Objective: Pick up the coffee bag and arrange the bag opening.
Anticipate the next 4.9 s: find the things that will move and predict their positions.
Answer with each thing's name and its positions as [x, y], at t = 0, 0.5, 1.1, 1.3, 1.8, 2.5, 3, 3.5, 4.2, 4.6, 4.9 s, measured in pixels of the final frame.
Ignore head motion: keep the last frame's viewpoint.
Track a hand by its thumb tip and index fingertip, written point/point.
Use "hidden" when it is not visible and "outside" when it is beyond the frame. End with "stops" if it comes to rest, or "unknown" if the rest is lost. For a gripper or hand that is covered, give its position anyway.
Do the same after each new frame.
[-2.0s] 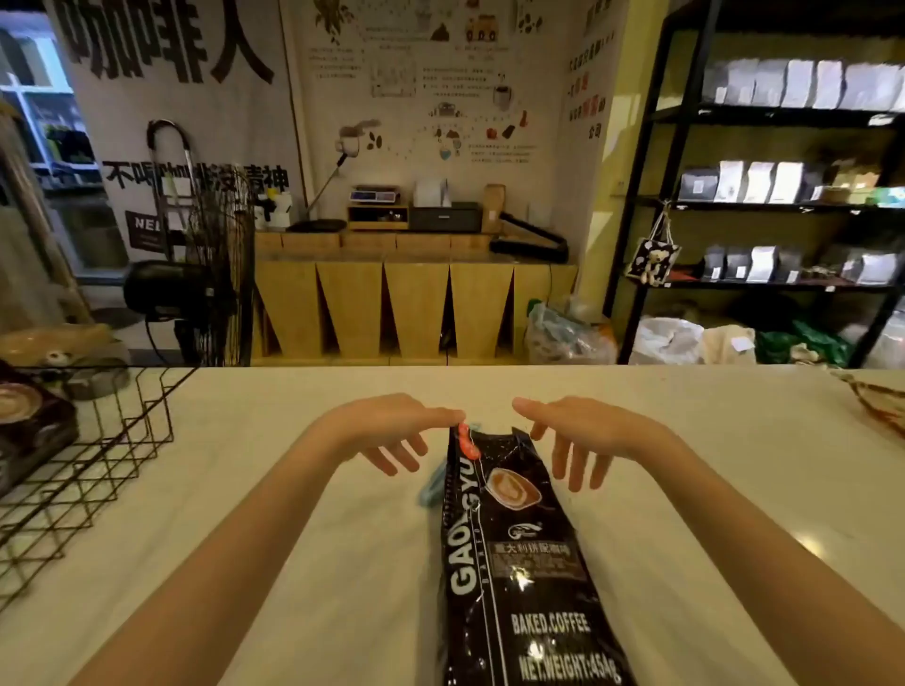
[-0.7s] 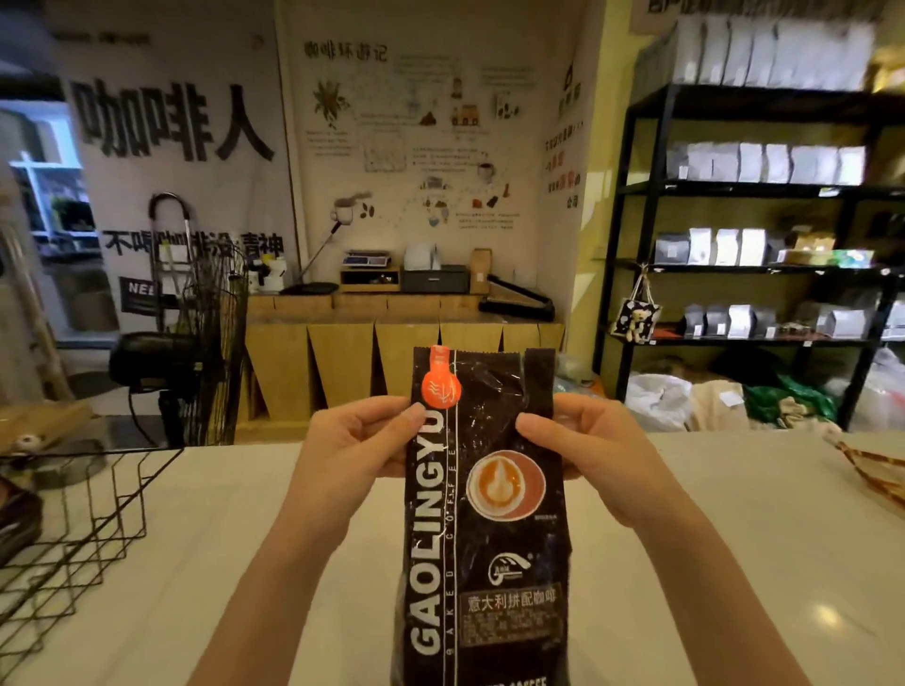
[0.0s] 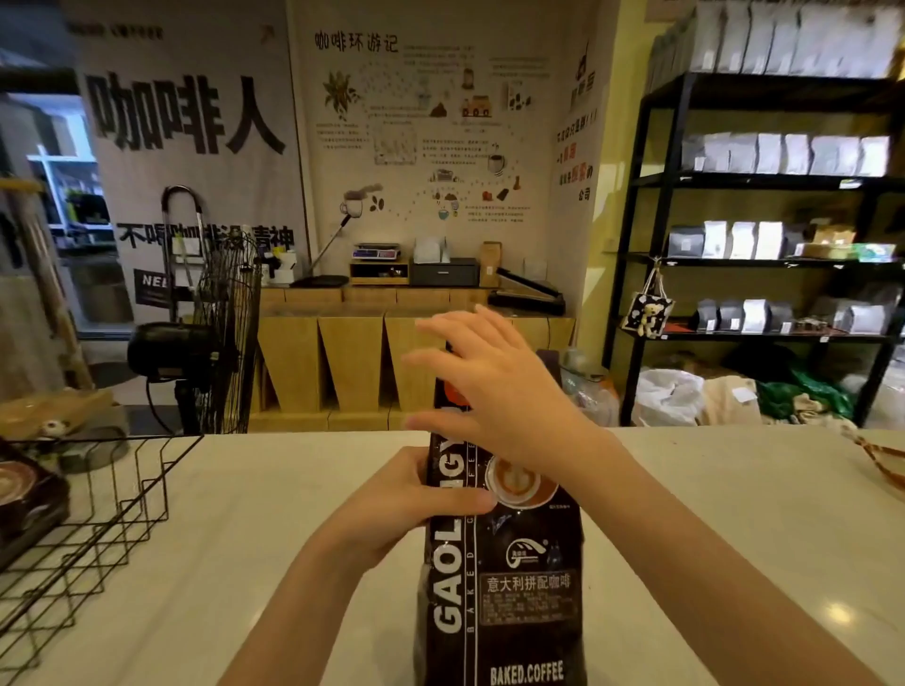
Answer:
dark brown coffee bag: [502, 540] [508, 538] [496, 522] [493, 524] [492, 523] [497, 532] [503, 544] [510, 539] [505, 547] [507, 538] [504, 539]
left hand: [505, 510]/[503, 478] [504, 499]/[509, 476] [501, 465]/[503, 456] [487, 453]/[493, 453] [485, 448]/[494, 453] [573, 348]/[533, 365] [570, 372]/[523, 383] [511, 440]/[457, 405] [480, 458]/[491, 470] [467, 398]/[484, 409] [460, 397]/[479, 411]
right hand: [403, 419]/[407, 363] [392, 372]/[442, 408] [388, 370]/[420, 379] [517, 298]/[519, 244] [525, 470]/[506, 461] [526, 466]/[507, 452] [534, 471]/[509, 468] [515, 468]/[512, 442] [515, 451]/[507, 451] [538, 411]/[525, 419] [528, 406]/[519, 418]

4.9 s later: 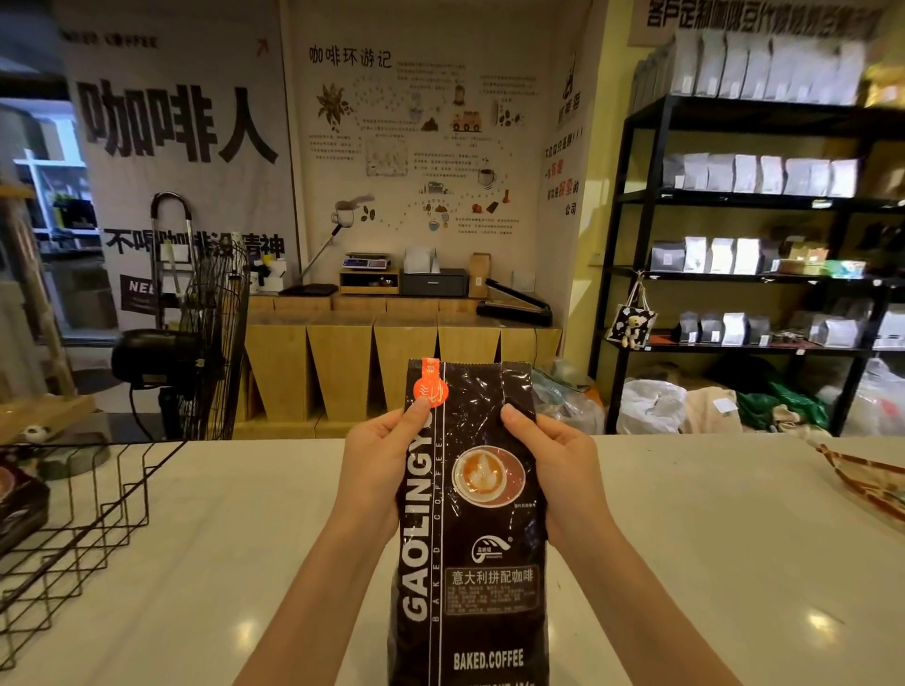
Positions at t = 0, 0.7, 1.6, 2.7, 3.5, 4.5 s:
dark brown coffee bag: [470, 537] [472, 537] [467, 542] [467, 574] [467, 582] [470, 573]
left hand: [433, 403]/[451, 417] [449, 388]/[457, 387] [448, 481]/[449, 398] [448, 468]/[447, 439] [452, 448]/[462, 458] [433, 429]/[455, 443]
right hand: [497, 413]/[488, 424] [502, 386]/[489, 399] [487, 480]/[483, 403] [495, 459]/[480, 430] [506, 459]/[486, 441] [498, 456]/[482, 448]

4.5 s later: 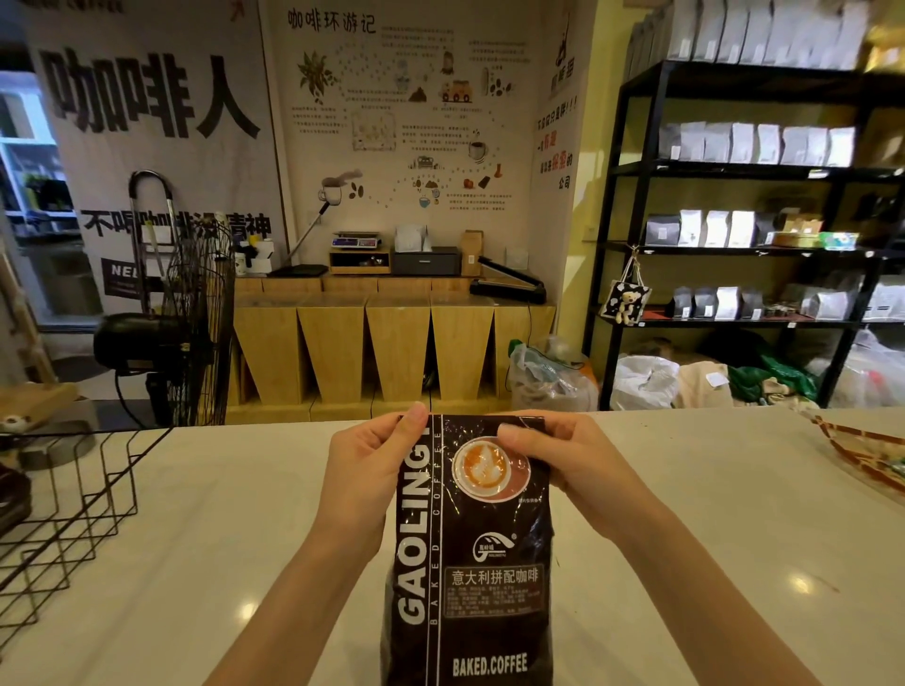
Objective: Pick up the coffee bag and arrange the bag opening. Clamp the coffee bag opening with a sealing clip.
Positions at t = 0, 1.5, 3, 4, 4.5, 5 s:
dark brown coffee bag: [470, 559] [484, 567] [482, 583] [477, 587] stops
light blue sealing clip: hidden [398, 404] [489, 450] [472, 460] stops
left hand: [428, 411]/[451, 425] [354, 419]/[374, 411] [442, 445]/[454, 394] [433, 457]/[453, 420] [427, 457]/[442, 423] [488, 454]/[499, 390]
right hand: [497, 438]/[479, 429] [500, 437]/[492, 445] [502, 439]/[494, 463] [517, 447]/[493, 396] [527, 453]/[517, 444] [520, 450]/[517, 439]

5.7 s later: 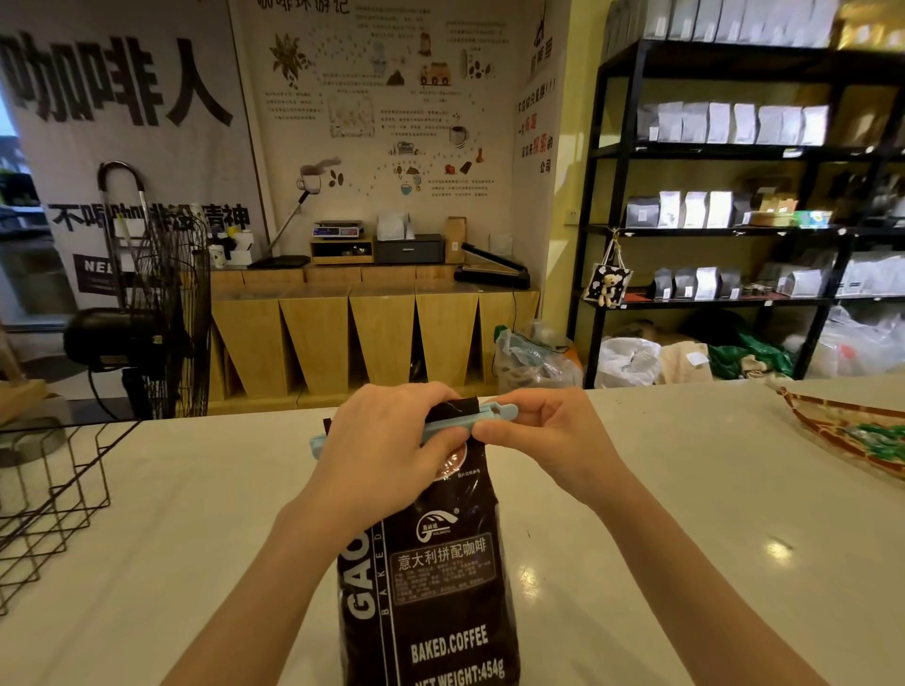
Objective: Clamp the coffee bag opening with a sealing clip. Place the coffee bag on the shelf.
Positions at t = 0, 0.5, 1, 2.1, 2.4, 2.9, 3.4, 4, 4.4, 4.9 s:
dark brown coffee bag: [424, 554] [423, 552] [417, 549] [423, 551] [424, 547] [442, 555] [405, 566] outside outside outside
light blue sealing clip: [428, 427] [418, 425] [407, 423] [413, 422] [407, 423] [428, 423] [381, 440] outside outside outside
left hand: [479, 420]/[479, 391] [464, 420]/[467, 391] [453, 418]/[460, 393] [471, 409]/[467, 393] [469, 416]/[457, 381] [431, 554]/[396, 460] [394, 544]/[375, 509] outside outside outside
right hand: [479, 428]/[470, 410] [478, 414]/[456, 397] [467, 409]/[452, 389] [469, 406]/[452, 396] [466, 404]/[445, 401] [478, 418]/[468, 411] [438, 500]/[431, 507] [69, 415]/[55, 430] outside outside

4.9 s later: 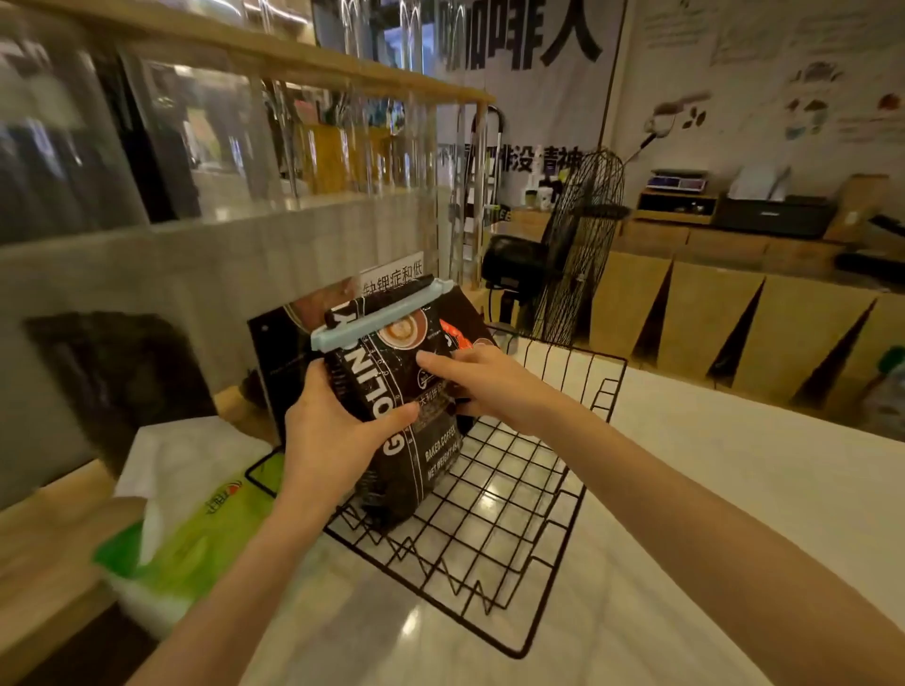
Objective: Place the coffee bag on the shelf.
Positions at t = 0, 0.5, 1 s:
dark brown coffee bag: [396, 400] [372, 401] [363, 410]
light blue sealing clip: [385, 314] [348, 313] [321, 327]
left hand: [418, 404]/[351, 344] [394, 416]/[321, 356] [392, 431]/[320, 373]
right hand: [413, 360]/[417, 379] [394, 370]/[397, 372] [402, 415]/[395, 388]

